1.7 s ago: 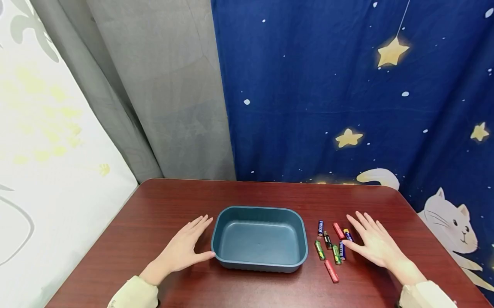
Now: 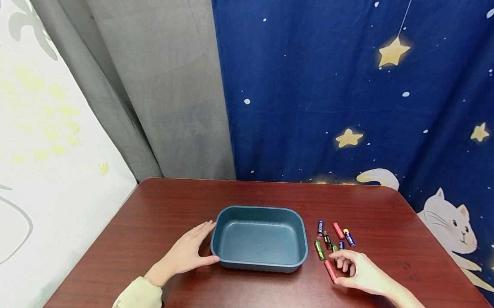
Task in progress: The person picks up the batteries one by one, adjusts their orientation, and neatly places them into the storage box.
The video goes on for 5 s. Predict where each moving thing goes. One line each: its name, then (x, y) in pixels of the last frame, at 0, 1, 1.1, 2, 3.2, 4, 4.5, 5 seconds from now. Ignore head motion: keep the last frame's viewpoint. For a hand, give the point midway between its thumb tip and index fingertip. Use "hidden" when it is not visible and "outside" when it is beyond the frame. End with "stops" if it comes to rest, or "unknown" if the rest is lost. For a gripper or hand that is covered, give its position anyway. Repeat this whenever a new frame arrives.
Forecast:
red battery: (330, 271) (331, 272) (332, 272) (330, 257) (295, 222) (265, 221) (253, 227) (242, 231)
right hand: (328, 270) (326, 276) (326, 276) (325, 261) (290, 225) (259, 223) (247, 230) (236, 235)

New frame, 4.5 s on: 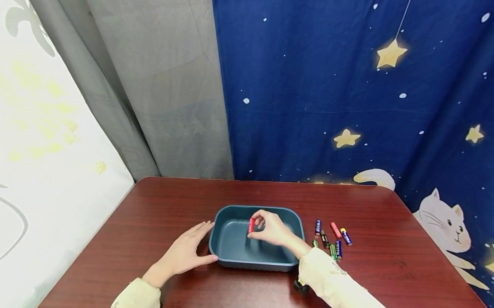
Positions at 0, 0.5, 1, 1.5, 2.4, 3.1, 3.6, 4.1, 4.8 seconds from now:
red battery: (252, 226) (240, 230) (226, 234) (224, 237) stops
right hand: (245, 229) (234, 234) (220, 238) (218, 243) (220, 234) (243, 230) (279, 221) (317, 222) (340, 238)

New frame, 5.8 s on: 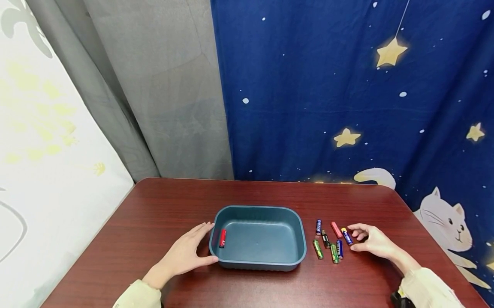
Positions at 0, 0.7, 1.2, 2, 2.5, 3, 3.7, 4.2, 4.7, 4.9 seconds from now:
blue battery with yellow tip: (347, 237) (347, 236) (349, 236) (327, 219) (303, 213) (277, 215) (252, 220) (242, 230) (232, 237) (228, 239)
right hand: (345, 239) (341, 239) (342, 237) (322, 221) (298, 216) (270, 218) (246, 224) (236, 233) (225, 241) (222, 243)

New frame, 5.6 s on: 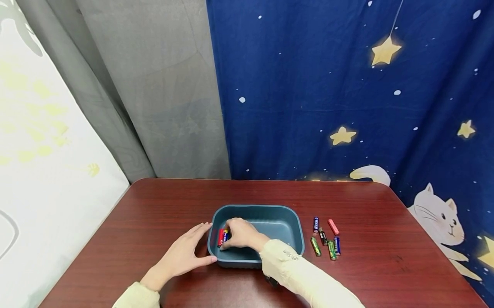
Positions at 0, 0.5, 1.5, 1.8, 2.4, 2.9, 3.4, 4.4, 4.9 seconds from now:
right hand: (218, 242) (217, 236) (246, 225) (261, 224) (284, 226) (307, 228) (323, 234) (333, 250) (333, 249)

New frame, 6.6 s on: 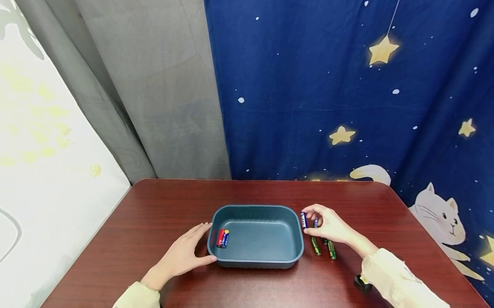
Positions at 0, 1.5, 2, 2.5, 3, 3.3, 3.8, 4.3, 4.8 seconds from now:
dark blue battery: (304, 221) (255, 225) (246, 228) (239, 230) (233, 235) (230, 238) stops
right hand: (299, 223) (250, 228) (241, 230) (233, 234) (227, 239) (224, 241) (223, 241) (224, 238) (230, 238)

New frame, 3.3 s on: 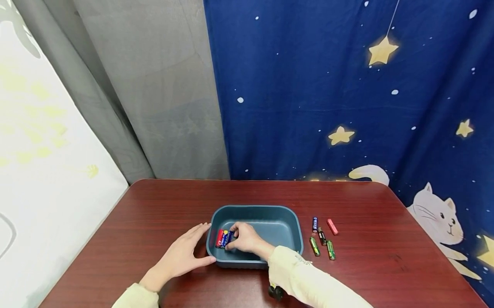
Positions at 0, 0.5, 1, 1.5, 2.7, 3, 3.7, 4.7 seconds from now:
right hand: (223, 241) (222, 241) (223, 238) (229, 238) (304, 220) (318, 230) (328, 246) (327, 249)

